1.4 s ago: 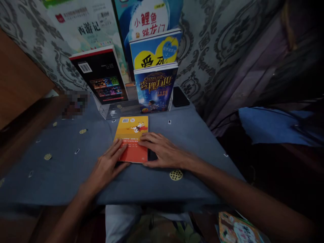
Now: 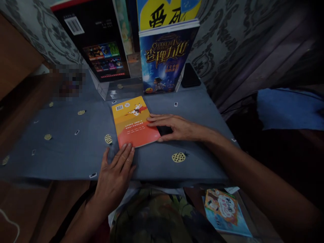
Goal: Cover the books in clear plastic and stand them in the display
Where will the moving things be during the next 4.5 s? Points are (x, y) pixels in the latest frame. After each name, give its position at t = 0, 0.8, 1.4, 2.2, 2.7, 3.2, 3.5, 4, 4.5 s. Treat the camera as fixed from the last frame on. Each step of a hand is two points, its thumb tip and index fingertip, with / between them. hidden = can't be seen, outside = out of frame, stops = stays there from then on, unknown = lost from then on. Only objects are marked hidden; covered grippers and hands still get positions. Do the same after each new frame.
left hand: (132, 163)/(138, 148) (122, 149)/(124, 135) (116, 114)/(118, 110) (125, 109)/(127, 105) (143, 104)/(145, 98) (143, 108)/(148, 103) (145, 118)/(151, 113) (148, 144)/(157, 135) (148, 144)/(155, 139)
right hand: (156, 143)/(145, 126) (156, 143)/(145, 125) (155, 144)/(144, 126) (153, 145)/(143, 128) (153, 145)/(144, 127) (153, 144)/(143, 124) (153, 145)/(148, 107) (153, 144)/(145, 113) (162, 155)/(152, 133)

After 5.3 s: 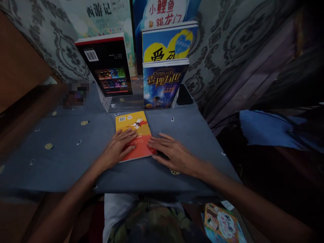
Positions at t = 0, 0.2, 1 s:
left hand: (135, 146)/(138, 135) (134, 146)/(138, 133) (135, 141)/(127, 126)
right hand: (152, 155)/(144, 148) (142, 147)/(134, 136) (133, 123)/(136, 112)

